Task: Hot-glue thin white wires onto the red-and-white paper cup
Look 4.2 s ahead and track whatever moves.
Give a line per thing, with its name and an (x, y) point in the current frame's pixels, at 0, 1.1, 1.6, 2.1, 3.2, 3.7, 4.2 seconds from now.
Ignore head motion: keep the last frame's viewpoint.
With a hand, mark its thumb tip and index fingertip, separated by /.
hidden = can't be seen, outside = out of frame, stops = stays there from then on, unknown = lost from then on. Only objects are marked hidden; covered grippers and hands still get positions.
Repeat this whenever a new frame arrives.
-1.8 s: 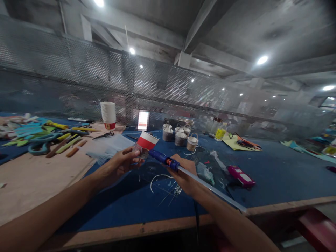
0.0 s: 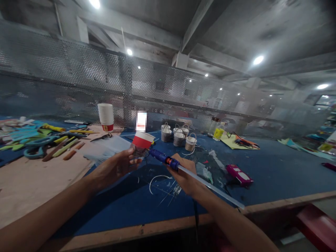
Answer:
blue hot glue gun: (166, 160) (166, 159) (166, 159) (177, 148) (178, 162) stops
right hand: (167, 164)/(171, 167) (167, 164)/(171, 167) (167, 164)/(171, 167) (173, 150)/(174, 156) (137, 159)/(140, 160) (150, 150)/(149, 155) (150, 150)/(150, 156)

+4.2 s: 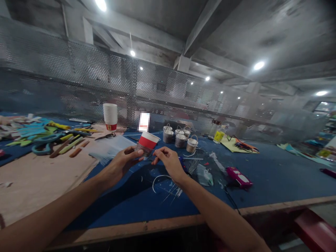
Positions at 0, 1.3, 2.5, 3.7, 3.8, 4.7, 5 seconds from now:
left hand: (145, 151)/(146, 149) (144, 151)/(152, 150) (147, 154)/(151, 151) stops

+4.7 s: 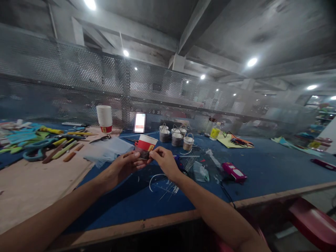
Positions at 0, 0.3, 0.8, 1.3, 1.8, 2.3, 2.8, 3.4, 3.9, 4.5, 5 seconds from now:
red-and-white paper cup: (145, 146) (146, 147) (145, 146) (142, 144) (138, 141) (137, 142) (141, 143) (144, 144) stops
blue hot glue gun: (177, 160) (177, 160) (177, 160) (177, 160) (171, 159) (174, 140) (169, 146) (164, 159) stops
right hand: (149, 152)/(151, 157) (149, 153)/(150, 157) (148, 152)/(149, 157) (142, 163)/(140, 161) (173, 160)/(179, 162) (173, 144)/(174, 148) (164, 155)/(163, 158) (159, 164)/(162, 165) (159, 166)/(162, 165) stops

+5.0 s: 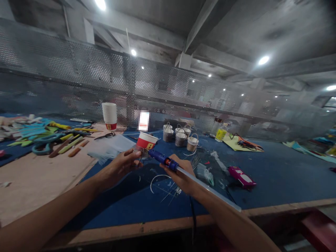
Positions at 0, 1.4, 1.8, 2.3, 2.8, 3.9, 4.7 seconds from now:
left hand: (145, 152)/(146, 152) (140, 151)/(144, 151) (140, 151)/(143, 151) (140, 151)/(143, 151) (144, 153)/(146, 154) (139, 150)/(144, 151) (136, 150)/(142, 149)

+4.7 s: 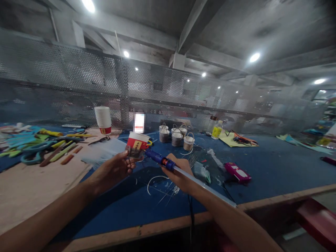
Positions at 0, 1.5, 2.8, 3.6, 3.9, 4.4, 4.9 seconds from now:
red-and-white paper cup: (137, 144) (139, 145) (134, 144) (147, 140) (147, 142) stops
blue hot glue gun: (162, 160) (161, 162) (175, 155) (184, 159) stops
left hand: (131, 153)/(137, 151) (133, 154)/(139, 154) (134, 152)/(133, 150) (147, 147)/(145, 146) (146, 148)/(148, 147) stops
right hand: (162, 166)/(167, 168) (161, 169)/(164, 169) (172, 157)/(184, 164) (151, 151)/(153, 153) (156, 147)/(156, 154) stops

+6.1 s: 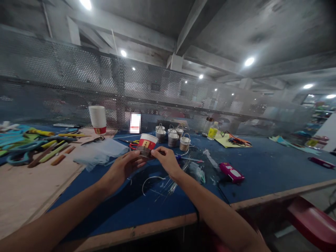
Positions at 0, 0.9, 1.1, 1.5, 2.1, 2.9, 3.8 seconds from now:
red-and-white paper cup: (147, 146) (147, 146) (147, 146) (147, 146) (143, 143) hidden (137, 137)
blue hot glue gun: (179, 159) (179, 159) (179, 159) (179, 159) (179, 159) (170, 157) (163, 160)
right hand: (151, 151)/(152, 155) (150, 151)/(150, 157) (150, 152)/(150, 157) (149, 152)/(150, 157) (147, 154)/(147, 159) (171, 157)/(177, 156) (162, 163)/(170, 164)

